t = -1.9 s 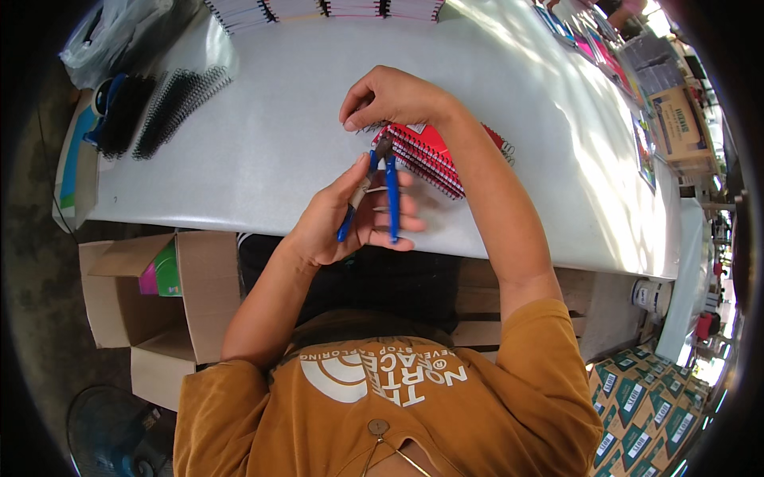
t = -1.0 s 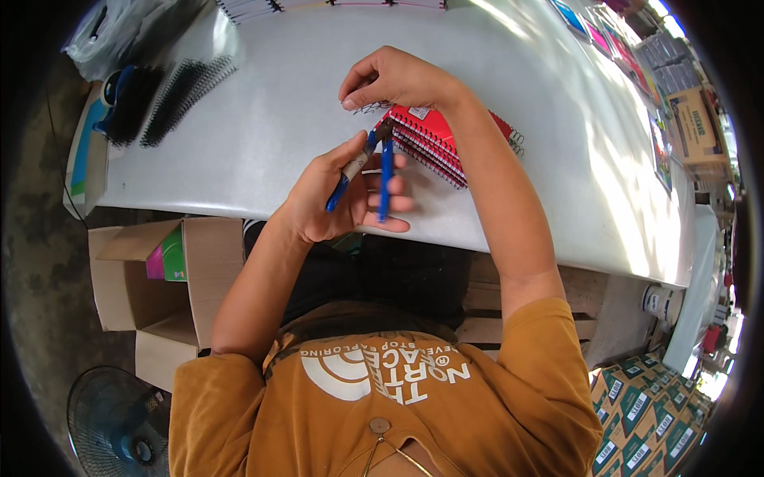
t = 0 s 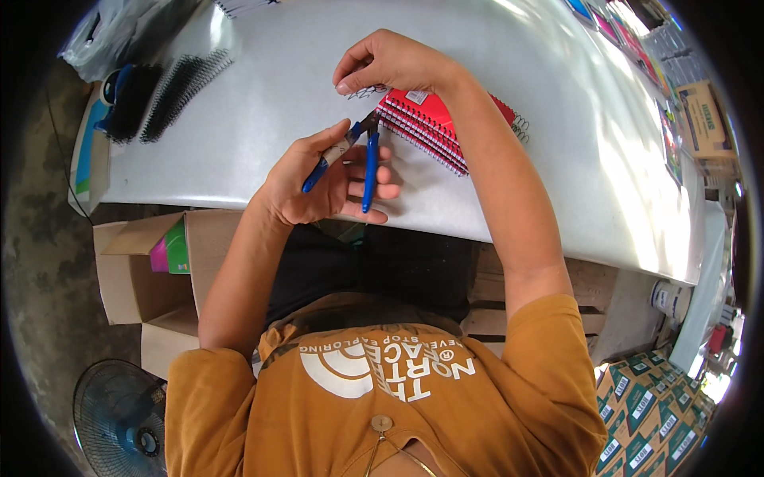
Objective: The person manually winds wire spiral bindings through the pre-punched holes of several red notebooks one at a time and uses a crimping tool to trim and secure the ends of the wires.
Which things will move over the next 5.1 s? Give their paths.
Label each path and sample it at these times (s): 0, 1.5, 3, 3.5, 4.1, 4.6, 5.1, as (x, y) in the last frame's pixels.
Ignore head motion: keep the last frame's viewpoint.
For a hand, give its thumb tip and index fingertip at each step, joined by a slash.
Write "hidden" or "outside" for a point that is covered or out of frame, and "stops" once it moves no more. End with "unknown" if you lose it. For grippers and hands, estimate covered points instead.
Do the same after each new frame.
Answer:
blue-handled cutting pliers: (357, 144) (248, 101) (247, 113) (247, 113) (243, 111) (350, 169) (353, 167)
stack of red spiral notebooks: (437, 124) (459, 116) (421, 105) (393, 107) (402, 102) (387, 111) (386, 111)
left hand: (346, 119)/(391, 155) (255, 78)/(271, 63) (389, 119)/(358, 93) (365, 77)/(350, 89) (245, 125)/(237, 121) (341, 169)/(382, 169) (337, 148)/(382, 159)
right hand: (344, 93)/(341, 89) (296, 92)/(288, 60) (493, 82)/(477, 78) (412, 151)/(459, 105) (350, 146)/(332, 109) (332, 132)/(334, 116) (328, 127)/(328, 121)

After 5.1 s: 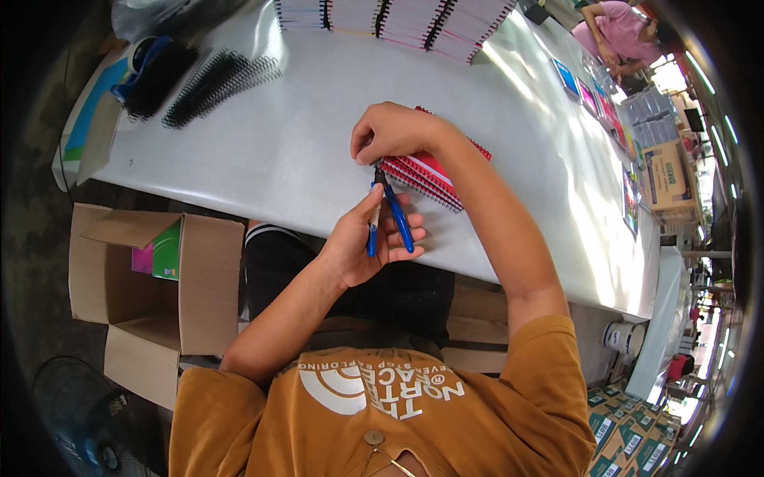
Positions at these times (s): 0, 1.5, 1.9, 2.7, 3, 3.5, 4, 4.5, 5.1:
blue-handled cutting pliers: (383, 203) (373, 198) (366, 202) (360, 203) (353, 204) (355, 189) (258, 137) stops
left hand: (375, 184)/(410, 201) (363, 171)/(397, 202) (359, 176)/(394, 208) (355, 178)/(392, 211) (345, 176)/(385, 206) (372, 192)/(355, 218) (287, 119)/(305, 115) unknown
right hand: (365, 163)/(361, 157) (362, 157)/(356, 151) (361, 155)/(355, 148) (361, 149)/(353, 144) (362, 149)/(354, 144) (360, 150)/(353, 144) (345, 120)/(340, 101) (431, 106)/(452, 71) (429, 191)/(452, 151)

